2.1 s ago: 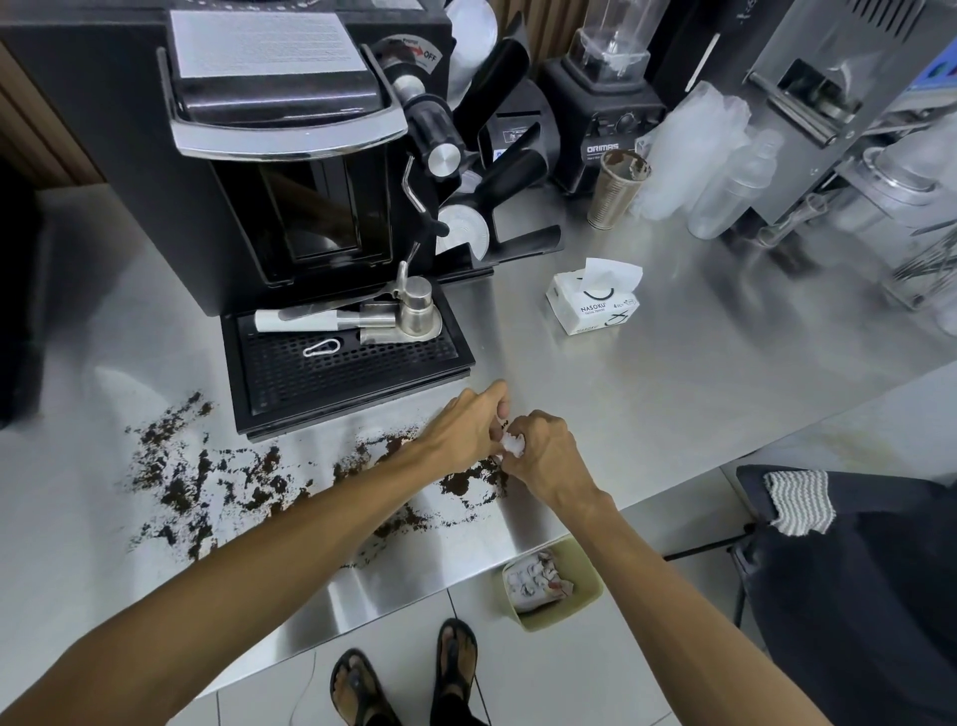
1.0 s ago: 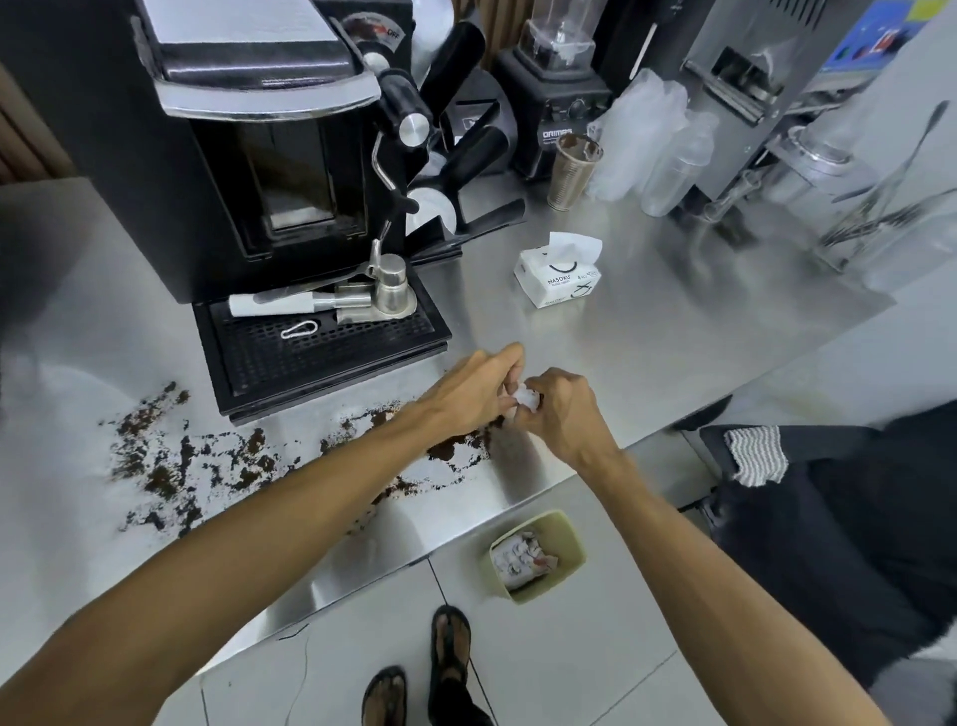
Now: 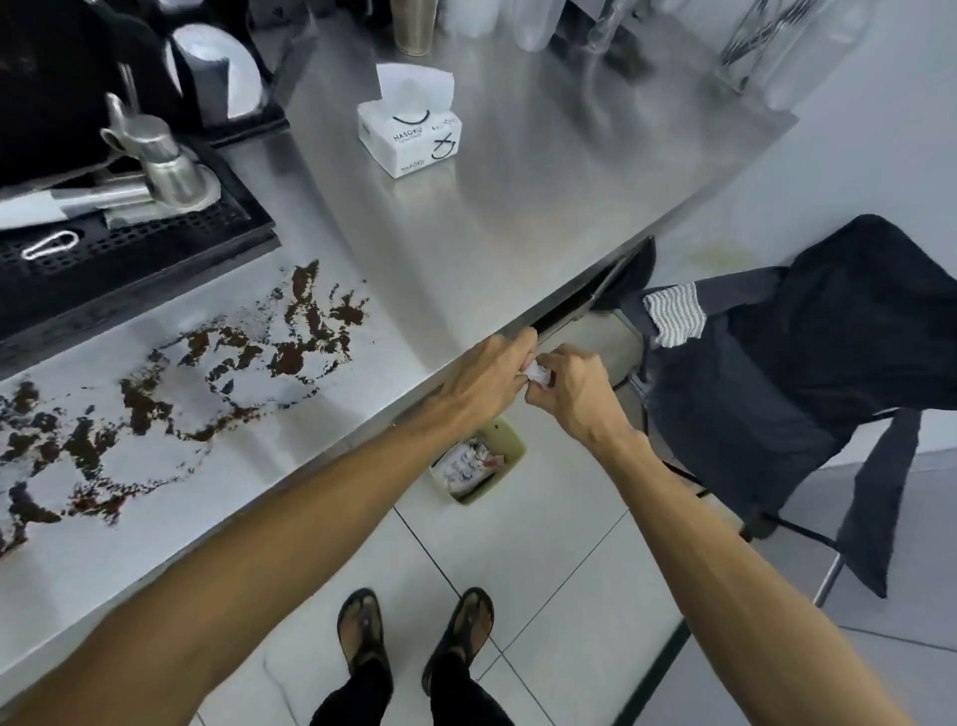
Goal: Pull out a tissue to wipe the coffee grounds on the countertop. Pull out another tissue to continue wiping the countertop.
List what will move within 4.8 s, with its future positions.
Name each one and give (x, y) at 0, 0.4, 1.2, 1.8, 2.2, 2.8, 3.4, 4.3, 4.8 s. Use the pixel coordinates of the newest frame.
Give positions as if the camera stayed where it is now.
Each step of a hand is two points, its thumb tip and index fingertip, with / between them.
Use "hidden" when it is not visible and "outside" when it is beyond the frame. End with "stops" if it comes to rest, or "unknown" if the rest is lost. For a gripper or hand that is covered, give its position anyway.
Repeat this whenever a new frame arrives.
white tissue: (537, 374) (501, 428) (463, 469) hidden hidden hidden hidden hidden hidden
white tissue: (414, 88) (414, 88) (414, 88) (414, 88) (414, 88) (414, 88) (414, 88) (372, 24) outside
white tissue pack: (410, 136) (410, 136) (410, 136) (410, 136) (410, 136) (410, 136) (409, 131) (420, 182) (406, 183)
left hand: (518, 378)/(519, 364) (487, 432)/(490, 426) (456, 462)/(464, 455) (480, 447)/(486, 439) (532, 417)/(532, 414) (548, 320)/(542, 324) (432, 156)/(373, 101) (397, 210)/(362, 135) (344, 100)/(288, 32)
right hand: (539, 390)/(546, 386) (501, 439)/(501, 432) (480, 463)/(473, 460) (500, 444)/(498, 452) (548, 423)/(542, 429) (557, 324)/(551, 329) (432, 108)/(427, 92) outside outside

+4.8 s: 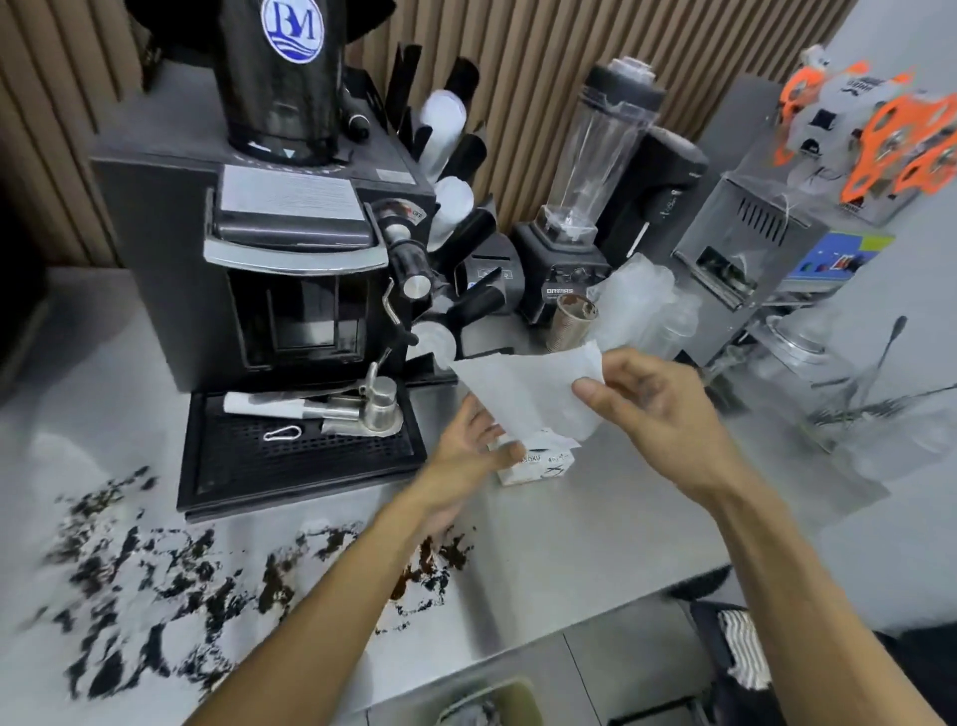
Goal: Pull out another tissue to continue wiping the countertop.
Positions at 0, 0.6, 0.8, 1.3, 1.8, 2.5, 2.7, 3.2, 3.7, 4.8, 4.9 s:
white tissue: (531, 392) (509, 569) (506, 560) (538, 538) (538, 550) (509, 533) (478, 528) (458, 505) (447, 501) (449, 515) (448, 519)
left hand: (537, 452)/(511, 392) (465, 532)/(471, 534) (500, 552)/(486, 533) (515, 510)/(527, 514) (519, 508)/(523, 515) (500, 488)/(515, 500) (471, 492)/(471, 495) (451, 478)/(451, 479) (438, 470)/(439, 476) (431, 482)/(429, 485) (423, 488)/(419, 493)
right hand: (580, 385)/(573, 380) (544, 604)/(545, 576) (548, 575)/(545, 575) (573, 576)/(562, 572) (551, 608)/(554, 581) (517, 577)/(525, 555) (485, 564)/(488, 557) (474, 525)/(480, 523) (460, 520)/(467, 520) (467, 539)/(470, 525) (462, 545)/(465, 534)

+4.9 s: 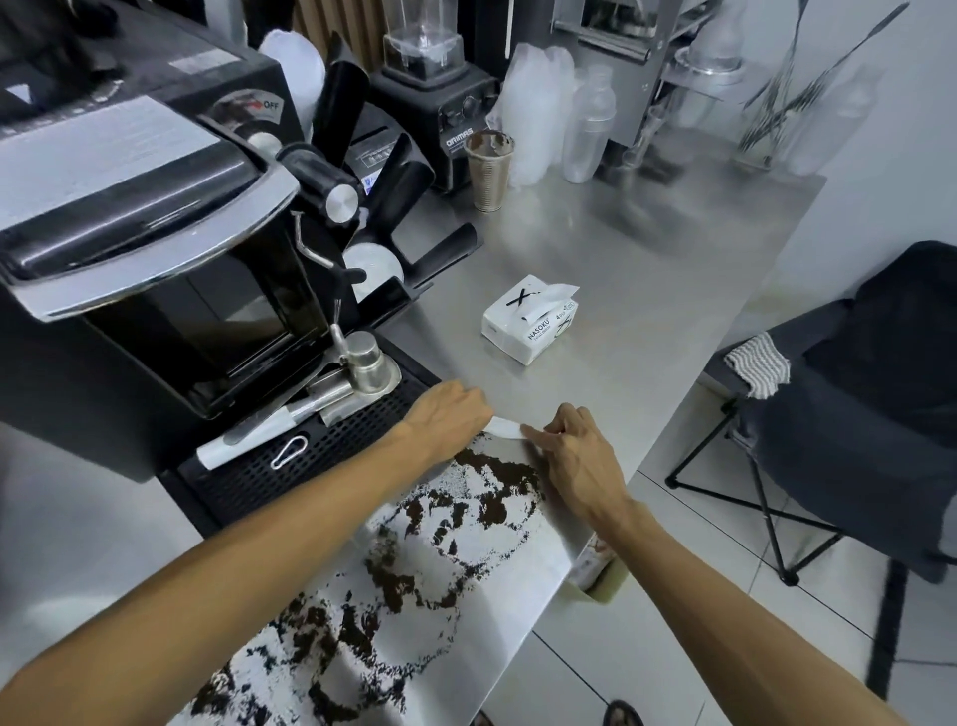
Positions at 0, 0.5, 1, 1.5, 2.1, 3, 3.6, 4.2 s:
white tissue: (504, 428) (502, 435) (500, 468) (495, 487) (499, 487) (493, 498) (487, 499) (485, 505)
left hand: (462, 416)/(461, 422) (471, 421)/(468, 419) (464, 452)/(462, 454) (451, 492)/(465, 477) (474, 506)/(495, 463) (483, 491)/(479, 483) (479, 506)/(472, 481) (476, 515)/(468, 487)
right hand: (531, 442)/(526, 431) (538, 452)/(527, 436) (536, 504)/(537, 515) (526, 507)/(521, 518) (504, 510)/(502, 473) (484, 509)/(486, 479) (489, 509)/(482, 489) (492, 515)/(484, 501)

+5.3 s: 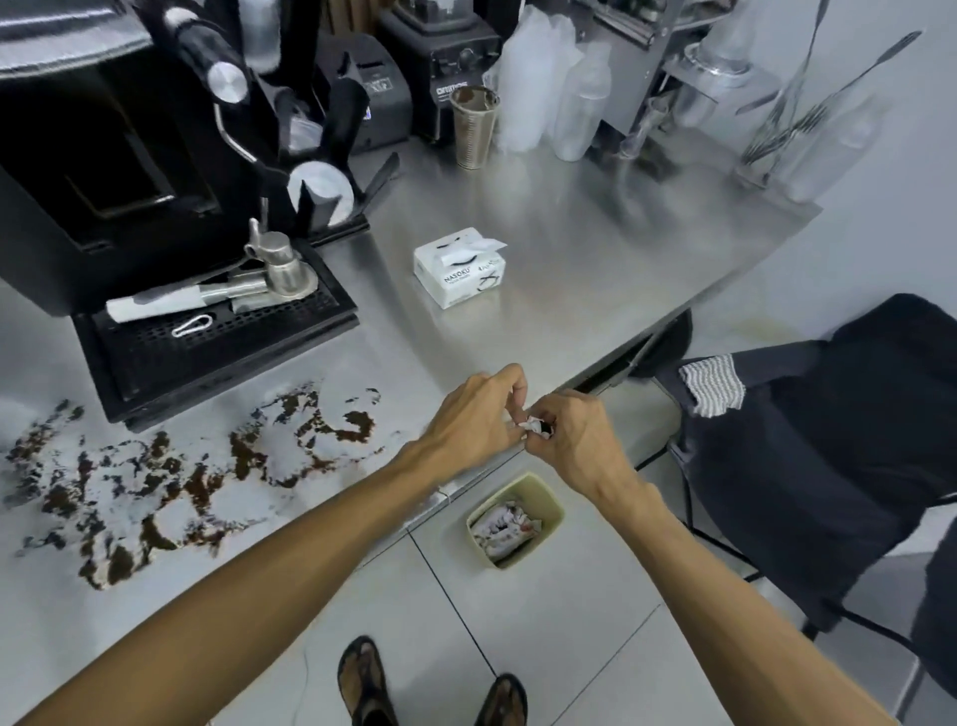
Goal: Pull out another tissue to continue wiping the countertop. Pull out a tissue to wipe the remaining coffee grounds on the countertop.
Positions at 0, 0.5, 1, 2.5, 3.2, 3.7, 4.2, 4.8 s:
white tissue: (532, 425) (572, 454) (530, 502) hidden hidden hidden hidden hidden
white tissue: (478, 247) (478, 247) (478, 247) (478, 247) (478, 247) (467, 214) (453, 155) (400, 284)
left hand: (526, 430)/(517, 407) (562, 458)/(563, 446) (519, 504)/(521, 497) (557, 469)/(554, 463) (472, 297)/(414, 248) (460, 286)/(413, 225) (476, 276)/(393, 209) (359, 274)/(375, 261)
right hand: (534, 442)/(530, 424) (576, 467)/(568, 455) (528, 510)/(528, 502) (573, 469)/(570, 474) (491, 281)/(490, 246) (480, 204)/(471, 200) (477, 109)/(467, 106) (443, 273)/(428, 252)

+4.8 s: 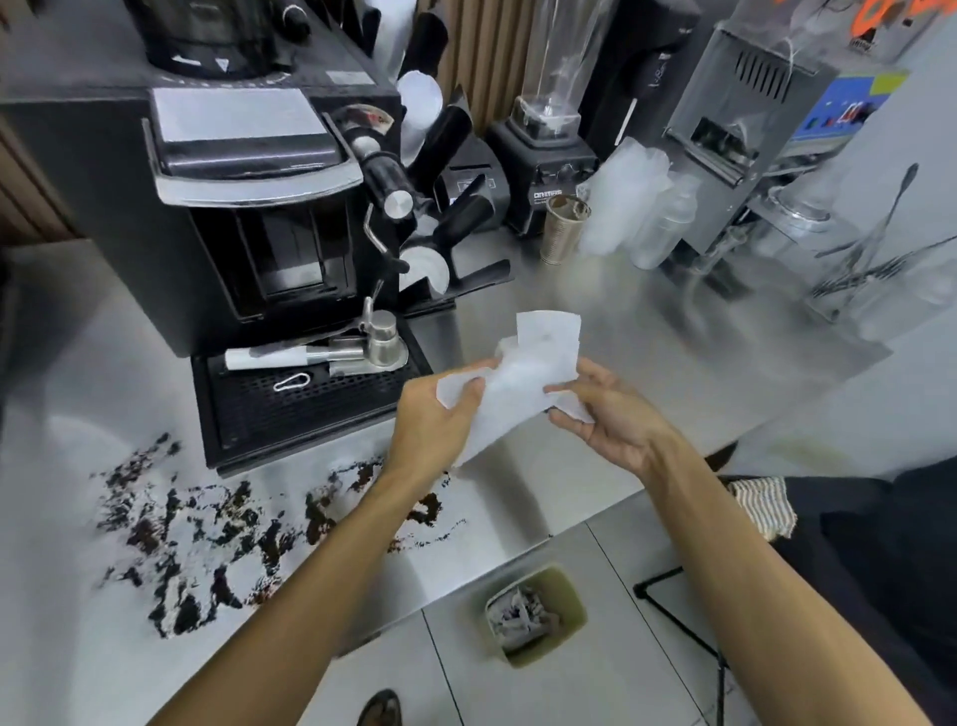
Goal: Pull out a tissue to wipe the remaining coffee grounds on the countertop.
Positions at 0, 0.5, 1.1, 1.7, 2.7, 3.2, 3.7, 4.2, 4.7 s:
white tissue: (508, 392) (587, 509) (546, 528) (503, 527) (392, 602) (259, 674) outside (102, 679) (127, 633)
left hand: (476, 380)/(492, 370) (576, 542)/(577, 528) (537, 549)/(542, 571) (488, 549)/(481, 568) (361, 613)/(341, 609) (210, 679)/(208, 675) outside (32, 664)/(57, 659) (73, 634)/(91, 596)
right hand: (549, 388)/(538, 366) (602, 501)/(600, 490) (561, 506)/(558, 500) (512, 514)/(508, 506) (423, 576)/(421, 565) (310, 654)/(308, 635) outside/(158, 722) (147, 693)/(150, 672) (158, 655)/(156, 643)

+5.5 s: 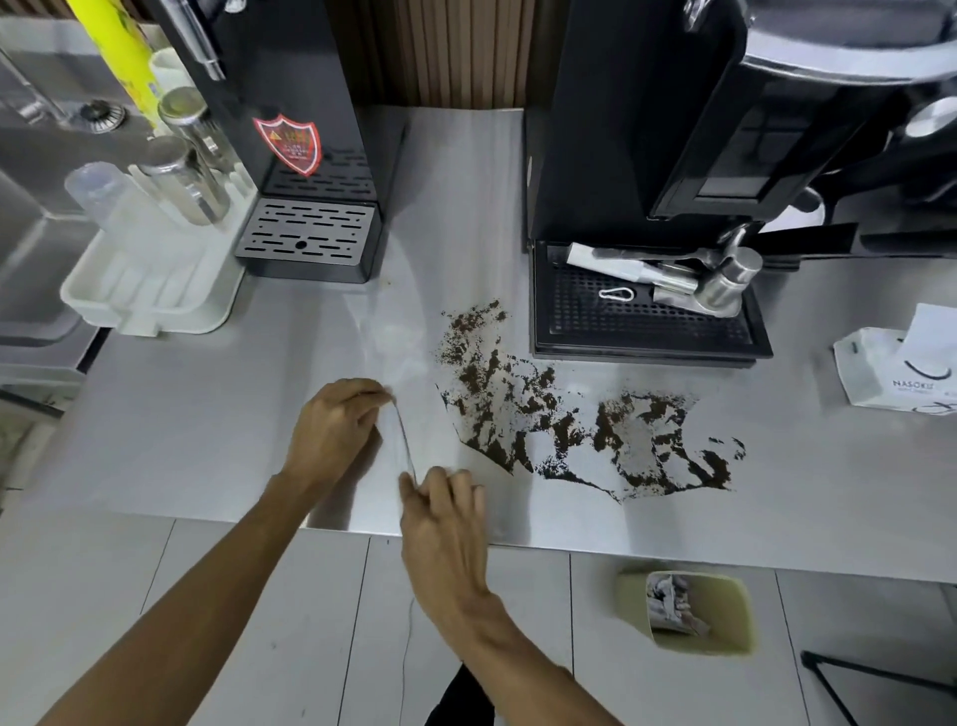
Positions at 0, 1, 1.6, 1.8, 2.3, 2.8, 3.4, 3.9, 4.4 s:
white tissue: (404, 437) (440, 260) (462, 158) (458, 150) (462, 189) (460, 219) (465, 320) (467, 319) (447, 298)
left hand: (366, 404)/(383, 400) (415, 273)/(412, 258) (418, 165)/(431, 159) (426, 151)/(432, 147) (428, 186)/(438, 178) (420, 220)/(426, 219) (436, 350)/(435, 344) (440, 326)/(439, 329) (409, 303)/(408, 300)
right hand: (416, 505)/(405, 474) (491, 260)/(481, 267) (485, 151)/(482, 148) (481, 138)/(479, 136) (489, 186)/(482, 177) (502, 203)/(490, 207) (496, 303)/(483, 303) (507, 299)/(496, 304) (496, 279)/(486, 287)

